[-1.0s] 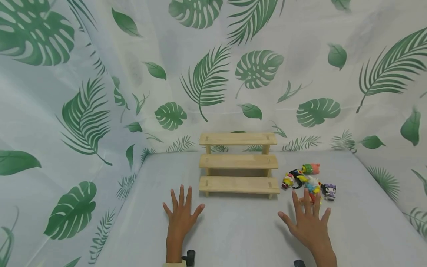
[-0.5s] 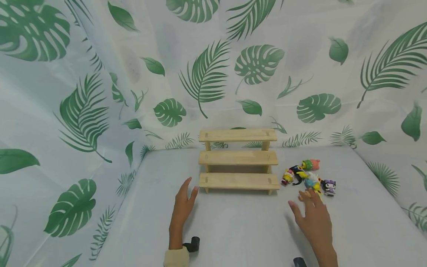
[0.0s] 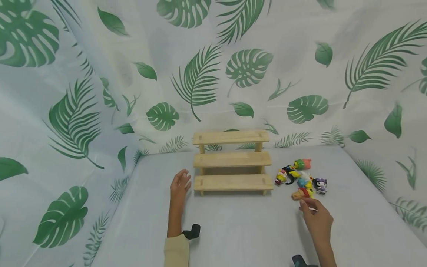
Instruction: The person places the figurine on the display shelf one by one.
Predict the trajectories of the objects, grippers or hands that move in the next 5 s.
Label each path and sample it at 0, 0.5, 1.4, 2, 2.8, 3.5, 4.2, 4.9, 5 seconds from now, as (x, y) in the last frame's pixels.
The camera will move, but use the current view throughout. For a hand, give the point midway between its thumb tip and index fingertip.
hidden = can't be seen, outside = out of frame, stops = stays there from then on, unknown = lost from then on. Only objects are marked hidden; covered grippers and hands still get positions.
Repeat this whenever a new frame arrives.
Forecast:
yellow figurine with white hat: (304, 180) (304, 180) (304, 180) (303, 176) (303, 176) (303, 174) (307, 168) (290, 163) (288, 162)
left hand: (194, 171) (200, 164) stops
right hand: (310, 200) (321, 198) (320, 186) (313, 182) (310, 183) (311, 179) (312, 171) (291, 162) (288, 161)

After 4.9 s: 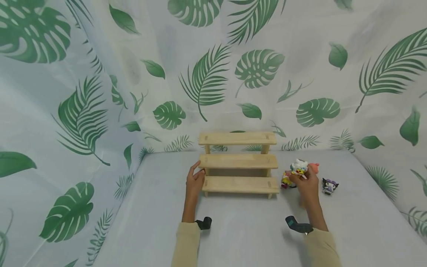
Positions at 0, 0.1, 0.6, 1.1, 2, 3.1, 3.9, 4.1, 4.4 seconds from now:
yellow figurine with white hat: (299, 168) (296, 166) (274, 157) (256, 146) (231, 133) (217, 131) stops
right hand: (299, 166) (296, 165) (277, 157) (261, 146) (236, 135) (224, 132) stops

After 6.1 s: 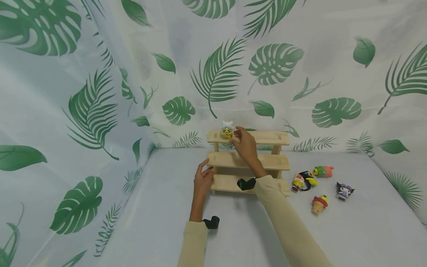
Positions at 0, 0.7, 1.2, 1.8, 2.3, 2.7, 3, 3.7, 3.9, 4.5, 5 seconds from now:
pink bear figurine: (298, 182) (298, 182) (298, 182) (298, 182) (298, 182) (297, 181) (297, 181) (295, 182) (294, 179) (294, 173) (300, 170)
right hand: (239, 133) (252, 143) (281, 157) (313, 181) (311, 182) (308, 181) (306, 182) (304, 183) (304, 181) (301, 176) (306, 171)

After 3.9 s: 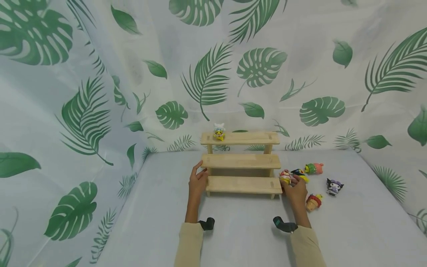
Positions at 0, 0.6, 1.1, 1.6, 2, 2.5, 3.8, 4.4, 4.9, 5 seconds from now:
pink bear figurine: (285, 177) (285, 171) (290, 168) (292, 156) (283, 139) (259, 131) (256, 128) stops
right hand: (295, 178) (292, 174) (296, 169) (298, 156) (287, 141) (265, 133) (262, 132) stops

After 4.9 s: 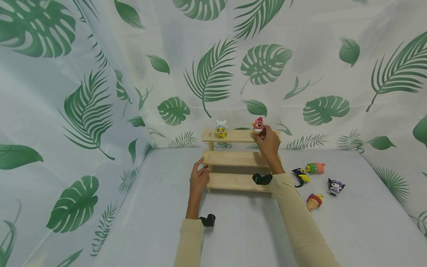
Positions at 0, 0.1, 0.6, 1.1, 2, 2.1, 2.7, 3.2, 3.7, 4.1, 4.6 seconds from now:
right hand: (264, 130) (264, 130) (264, 131) (267, 134) (285, 163) (288, 167) (311, 179) (315, 177) (312, 175) (309, 175) (306, 175)

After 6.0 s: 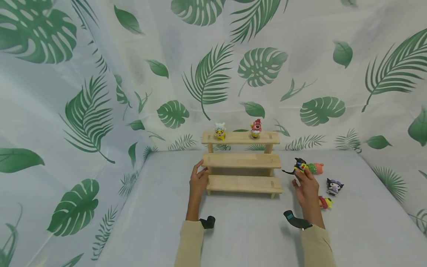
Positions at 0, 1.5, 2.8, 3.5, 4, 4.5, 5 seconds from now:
black and yellow figurine: (301, 165) (292, 159) (231, 154) (222, 153) (221, 152) (221, 153) (218, 153)
right hand: (305, 166) (295, 159) (238, 156) (229, 155) (229, 154) (230, 154) (226, 154)

